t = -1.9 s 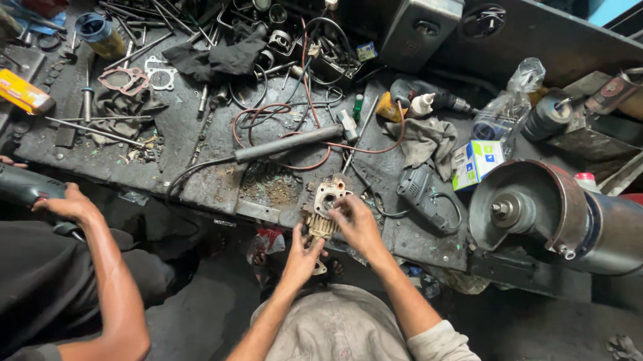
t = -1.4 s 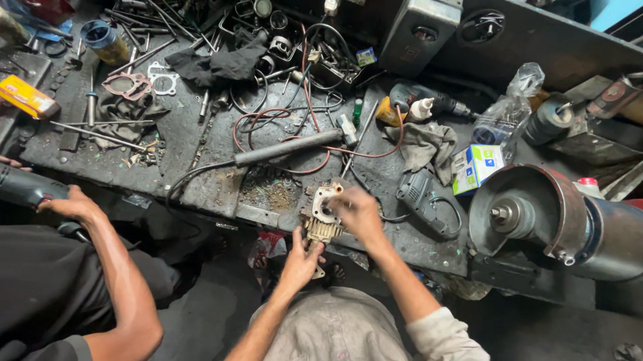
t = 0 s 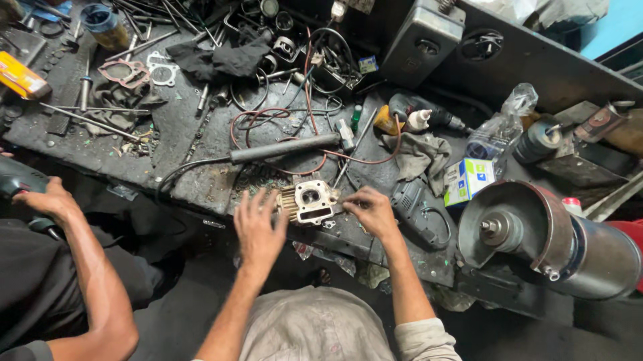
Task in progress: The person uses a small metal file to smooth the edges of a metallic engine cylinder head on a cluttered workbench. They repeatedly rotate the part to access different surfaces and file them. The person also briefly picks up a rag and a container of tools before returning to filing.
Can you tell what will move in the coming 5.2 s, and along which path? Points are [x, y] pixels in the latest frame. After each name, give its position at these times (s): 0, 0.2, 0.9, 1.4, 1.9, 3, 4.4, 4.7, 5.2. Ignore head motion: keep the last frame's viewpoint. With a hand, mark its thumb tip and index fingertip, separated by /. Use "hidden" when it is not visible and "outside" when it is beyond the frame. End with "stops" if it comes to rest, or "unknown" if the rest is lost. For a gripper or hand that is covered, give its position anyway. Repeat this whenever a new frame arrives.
finned metal engine cylinder head: [305, 203] [307, 203] [308, 204] [307, 201] [318, 197] [314, 195] [306, 195] [303, 196] [300, 195]
small thin metal file: [342, 204] [345, 201] [344, 193] [338, 210] [347, 214] [343, 211] [331, 218] [330, 213] [328, 212]
left hand: [291, 213]/[274, 192] [318, 225]/[284, 193] [321, 223]/[285, 195] [320, 221]/[287, 190] [312, 215]/[320, 173] [305, 209]/[295, 165] [314, 217]/[278, 178] [308, 215]/[274, 180] [308, 216]/[273, 183]
right hand: [346, 206]/[347, 199] [344, 207]/[345, 200] [349, 197]/[351, 190] [344, 208]/[346, 202] [353, 216]/[354, 210] [348, 208]/[348, 203] [336, 218]/[339, 212] stops

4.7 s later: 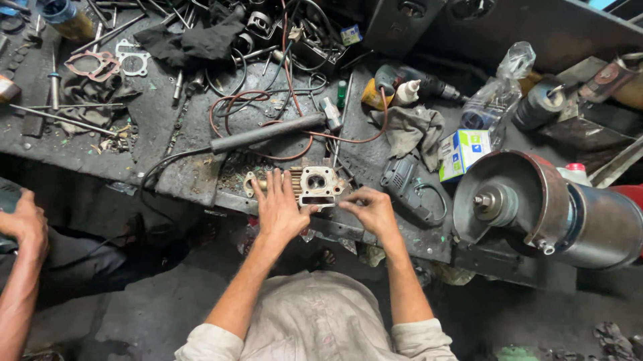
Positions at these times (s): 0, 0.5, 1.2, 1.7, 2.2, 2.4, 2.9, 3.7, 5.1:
finned metal engine cylinder head: [310, 187] [308, 186] [309, 183] [311, 182] [310, 181] [311, 179] [313, 181] [338, 196] [328, 187]
small thin metal file: [338, 204] [336, 203] [343, 190] [344, 191] [343, 190] [348, 180] [347, 194] [374, 184] [326, 184]
left hand: [316, 206]/[282, 171] [316, 207]/[280, 174] [314, 206]/[282, 172] [315, 205]/[283, 172] [316, 204]/[283, 173] [317, 203]/[283, 172] [320, 204]/[285, 173] [312, 219]/[292, 183] [317, 215]/[304, 189]
right hand: [341, 208]/[345, 201] [341, 207]/[344, 200] [344, 199]/[347, 193] [352, 189]/[355, 184] [352, 187]/[356, 182] [353, 184]/[357, 179] [354, 188]/[357, 183] [377, 192]/[381, 183] [331, 189]/[334, 181]

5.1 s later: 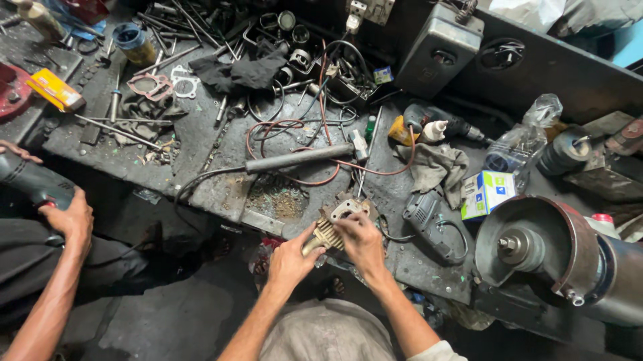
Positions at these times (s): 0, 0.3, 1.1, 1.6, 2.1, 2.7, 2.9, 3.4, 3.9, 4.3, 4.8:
finned metal engine cylinder head: [337, 224] [339, 227] [340, 226] [337, 228] [335, 237] [338, 237] [341, 239] [344, 228] stops
small thin metal file: [335, 221] [330, 228] [353, 206] [343, 218] [348, 218] [355, 219] [337, 232] [347, 227] [356, 222] [362, 222] [362, 224]
left hand: [324, 251]/[313, 224] [326, 252]/[316, 241] [324, 250]/[314, 246] [321, 253]/[313, 244] [322, 261]/[314, 252] [323, 262]/[315, 254] [324, 262]/[316, 253] [326, 255]/[317, 244] [328, 253]/[319, 243] stops
right hand: [340, 226]/[343, 219] [337, 230]/[340, 224] [349, 219]/[351, 212] [341, 222]/[342, 214] [344, 225]/[345, 218] [350, 225]/[350, 219] [350, 231]/[352, 224] [361, 233]/[360, 226] [361, 229]/[364, 224] stops

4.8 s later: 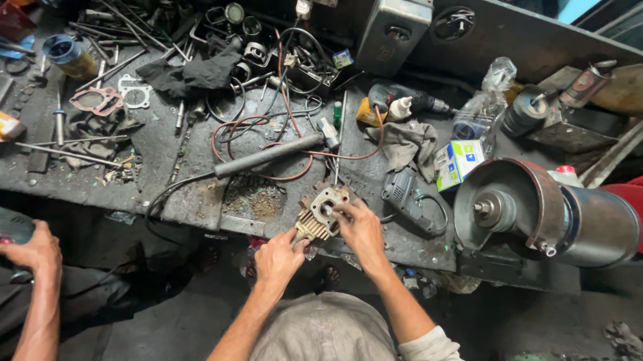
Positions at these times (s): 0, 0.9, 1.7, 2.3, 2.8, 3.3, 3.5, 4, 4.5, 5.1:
small thin metal file: [334, 209] [342, 219] [348, 221] [358, 206] [360, 202] [357, 210] [352, 200] [354, 207] stops
right hand: [335, 213]/[337, 208] [347, 219]/[348, 212] [352, 227]/[353, 220] [361, 213]/[360, 206] [364, 209]/[366, 204] stops

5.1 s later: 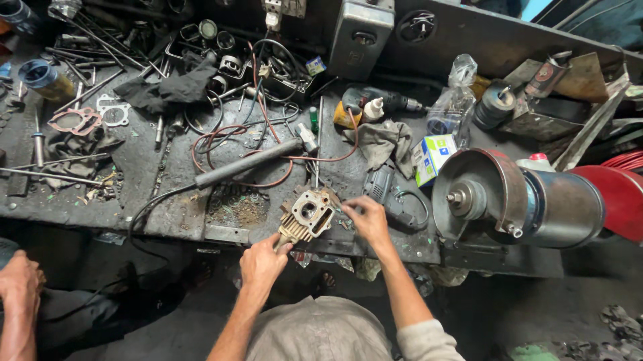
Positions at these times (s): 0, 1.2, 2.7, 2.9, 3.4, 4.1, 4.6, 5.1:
finned metal engine cylinder head: [305, 215] [303, 215] [243, 234] [233, 219] [236, 174] [225, 158] [205, 185] [178, 235]
small thin metal file: [339, 204] [319, 196] [277, 171] [254, 162] [240, 141] hidden hidden hidden
left hand: [289, 243]/[281, 236] [290, 243]/[280, 238] [215, 267]/[209, 254] [204, 264]/[187, 255] [192, 271]/[186, 263] [178, 309]/[178, 302] [193, 260]/[200, 261] [194, 224]/[199, 221]
right hand: [343, 206]/[346, 201] [324, 208]/[321, 206] [288, 183]/[273, 177] [274, 175]/[257, 171] [251, 148]/[239, 134] [214, 155]/[217, 136] [188, 177]/[192, 153] [160, 231]/[162, 216]

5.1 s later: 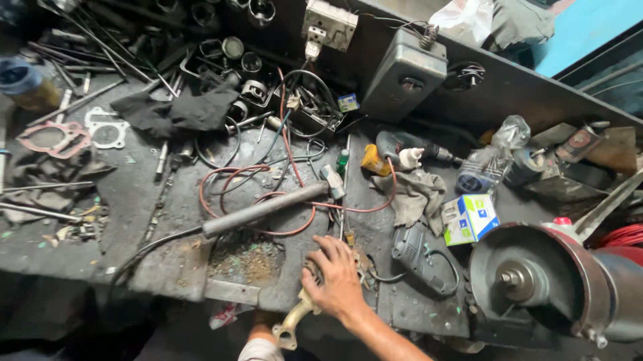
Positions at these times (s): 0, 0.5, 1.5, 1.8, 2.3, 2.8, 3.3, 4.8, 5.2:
finned metal engine cylinder head: [327, 279] [317, 259] [296, 256] [305, 245] [316, 238] [302, 224] [297, 228] [291, 230] [284, 255]
round container stuffed with rags: hidden [237, 290] outside [139, 341] [223, 190] [215, 169] [215, 169] [215, 169] [218, 184]
small pale grey rag: hidden hidden hidden outside outside outside [99, 307] hidden hidden
left hand: [276, 260]/[277, 257] [250, 304]/[247, 294] outside outside [222, 242]/[206, 224] [144, 301]/[154, 299] [107, 293]/[98, 279] [234, 262]/[234, 246] [176, 268]/[177, 259]
right hand: [306, 270]/[310, 255] [301, 247]/[307, 232] [279, 238]/[284, 227] [284, 229]/[288, 217] [301, 225]/[305, 210] [290, 210]/[295, 194] [281, 217]/[284, 198] [286, 213]/[298, 192] [234, 206]/[215, 136]

